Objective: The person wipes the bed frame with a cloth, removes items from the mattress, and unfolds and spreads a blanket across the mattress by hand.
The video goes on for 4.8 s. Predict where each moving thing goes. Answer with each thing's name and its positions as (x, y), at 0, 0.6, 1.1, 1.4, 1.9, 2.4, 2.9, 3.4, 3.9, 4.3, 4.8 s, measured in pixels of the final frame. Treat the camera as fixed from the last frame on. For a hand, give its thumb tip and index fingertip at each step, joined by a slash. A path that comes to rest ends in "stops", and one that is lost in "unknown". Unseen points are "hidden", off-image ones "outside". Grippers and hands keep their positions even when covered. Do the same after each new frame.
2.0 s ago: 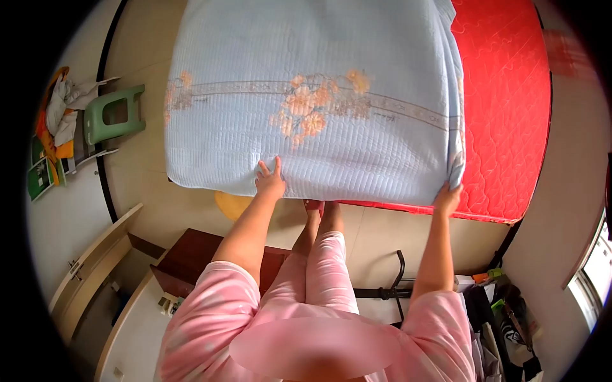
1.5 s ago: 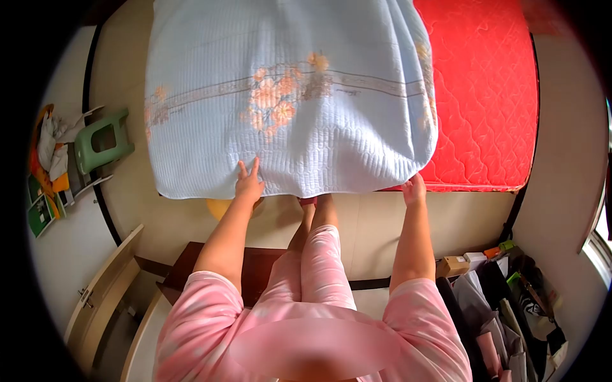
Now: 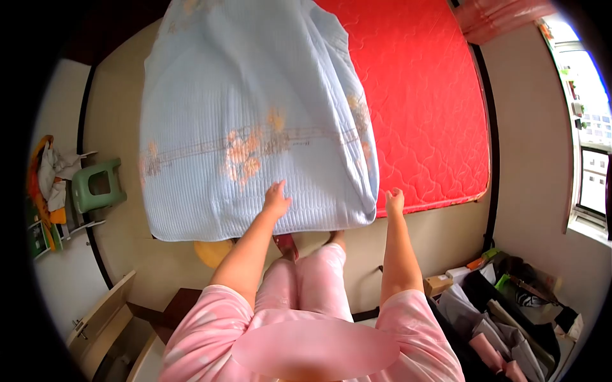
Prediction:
light blue floral quilted blanket: (256, 119) (272, 110) (301, 102) (314, 101) (284, 94) (266, 105) (284, 94) (308, 97) (315, 91) (357, 92) (448, 110)
left hand: (290, 199)/(282, 181) (323, 177)/(315, 158) (321, 178)/(316, 159) (320, 179)/(315, 160) (310, 133)/(319, 141) (300, 139)/(298, 142) (306, 133)/(303, 133) (369, 181)/(366, 174) (383, 181)/(384, 177) (426, 160)/(425, 155) (480, 166)/(481, 160)
right hand: (387, 192)/(395, 189) (379, 104)/(377, 109) (412, 97)/(411, 97) (446, 132)/(444, 133) (346, 165)/(339, 158) (367, 111)/(375, 101) (398, 150)/(401, 145) (389, 202)/(381, 199) (405, 151)/(412, 127) (431, 170)/(426, 163) (500, 139)/(503, 138)

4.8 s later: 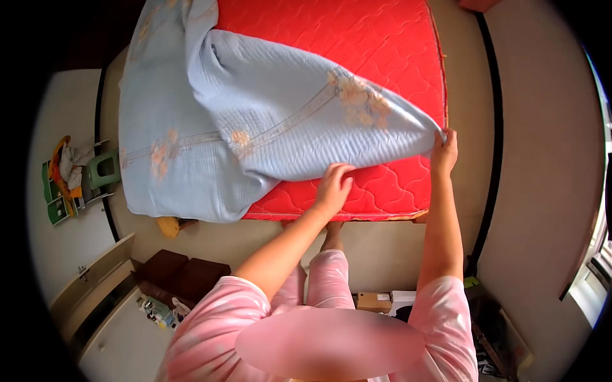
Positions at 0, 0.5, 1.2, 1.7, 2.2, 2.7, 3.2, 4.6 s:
light blue floral quilted blanket: (229, 110) (244, 120) (251, 130) (260, 127) (201, 105) stops
left hand: (350, 179)/(351, 170) (293, 179)/(282, 159) (298, 219)/(300, 211) (291, 220)/(293, 207) (305, 228)/(309, 216) (357, 238)/(360, 226) (400, 249)/(399, 238) (428, 161)/(421, 160)
right hand: (435, 133)/(443, 131) (411, 147)/(415, 145) (438, 176)/(443, 174) (446, 211)/(449, 209) (408, 270)/(421, 256) (469, 268)/(477, 256) (508, 250)/(505, 236) (483, 82)/(471, 79)

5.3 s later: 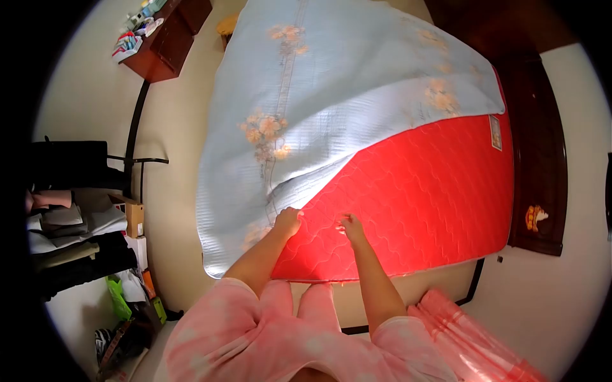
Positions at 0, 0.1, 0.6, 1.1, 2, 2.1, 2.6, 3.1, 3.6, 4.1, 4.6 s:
light blue floral quilted blanket: (330, 95) (325, 97) (321, 97) (320, 87) (346, 96) (351, 98) (334, 129) (326, 153) (323, 179) (314, 174) (333, 166)
left hand: (298, 220)/(301, 213) (299, 220)/(302, 212) (291, 207)/(290, 197) (281, 194)/(287, 191) (281, 190)/(281, 187) (281, 194)/(282, 193) (252, 259)/(242, 253) (251, 263)/(232, 269) (221, 273)/(215, 270) (214, 276)/(203, 272) (307, 268)/(303, 252)
right hand: (341, 218)/(341, 215) (336, 202)/(337, 199) (350, 145)/(353, 148) (346, 109)/(347, 100) (395, 142)/(400, 150) (387, 162)/(392, 166) (377, 220)/(379, 217) (371, 231)/(372, 227) (382, 265)/(383, 260) (351, 266)/(355, 257) (371, 257)/(372, 257)

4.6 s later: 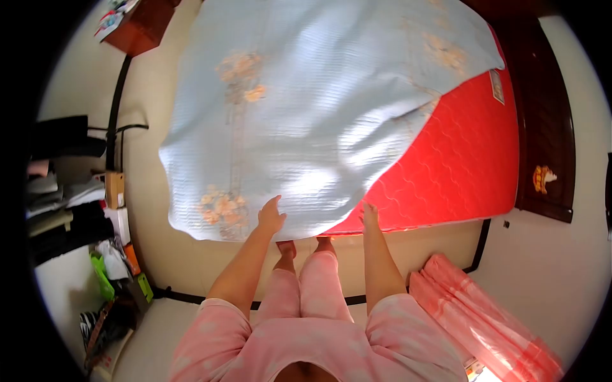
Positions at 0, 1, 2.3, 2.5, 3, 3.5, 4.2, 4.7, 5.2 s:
light blue floral quilted blanket: (311, 91) (352, 71) (361, 93) (366, 92) (360, 83) (382, 77) (388, 65) (376, 50) (384, 30)
left hand: (285, 215)/(279, 196) (315, 195)/(306, 175) (373, 178)/(364, 155) (376, 158)/(371, 146) (364, 130)/(360, 131) (375, 132)/(372, 120) (392, 121)/(392, 121) (382, 110)/(385, 111) (356, 97)/(360, 98)
right hand: (364, 203)/(365, 203) (402, 93)/(403, 97) (384, 150)/(387, 155) (382, 148)/(381, 148) (364, 128)/(351, 126) (409, 133)/(411, 131) (415, 118)/(424, 102) (406, 90)/(408, 77) (441, 64)/(441, 58)

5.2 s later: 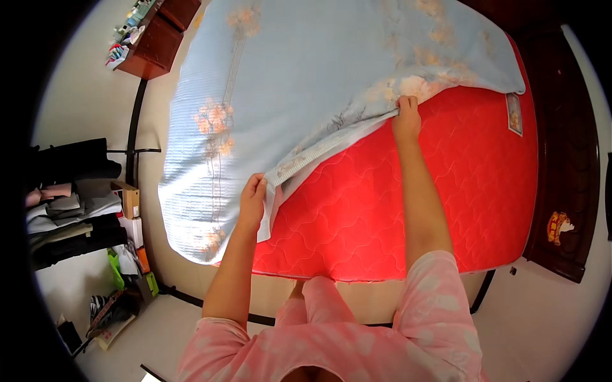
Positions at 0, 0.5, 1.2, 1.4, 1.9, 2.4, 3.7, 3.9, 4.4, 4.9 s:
light blue floral quilted blanket: (306, 86) (321, 57) (326, 70) (336, 72) (402, 66) (409, 71) (413, 195) (404, 197) (402, 214) (403, 211)
left hand: (265, 180)/(271, 180) (273, 169)/(276, 167) (384, 221)/(393, 186) (410, 196)/(417, 173) (441, 170)/(439, 168) (402, 168)/(407, 165) (434, 297)/(433, 294) (417, 296)/(416, 292) (390, 286)/(387, 276) (402, 286)/(397, 275)
right hand: (402, 110)/(401, 102) (415, 149)/(412, 143) (418, 190)/(416, 182) (423, 192)/(420, 185) (436, 151)/(441, 141) (470, 120)/(463, 114) (503, 283)/(507, 276) (477, 275)/(482, 266) (456, 256)/(457, 252) (458, 255)/(459, 252)

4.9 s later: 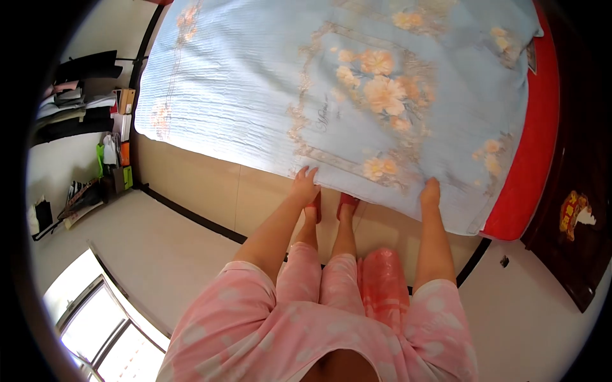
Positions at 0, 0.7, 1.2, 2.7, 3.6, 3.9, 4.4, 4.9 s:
light blue floral quilted blanket: (335, 86) (358, 31) (358, 31) (434, 56) (521, 73) (547, 97) (516, 120) (497, 104)
left hand: (318, 187)/(315, 168) (346, 213)/(350, 198) (453, 197)/(455, 185) (458, 189)/(469, 161) (536, 206)/(536, 203) (542, 226)/(537, 224) (523, 243)/(521, 239) (510, 206)/(511, 191)
right hand: (424, 184)/(426, 180) (454, 273)/(466, 268) (491, 250)/(494, 248) (473, 174)/(471, 170) (553, 143)/(546, 133) (576, 171)/(579, 161) (549, 187)/(549, 184) (537, 197)/(538, 195)

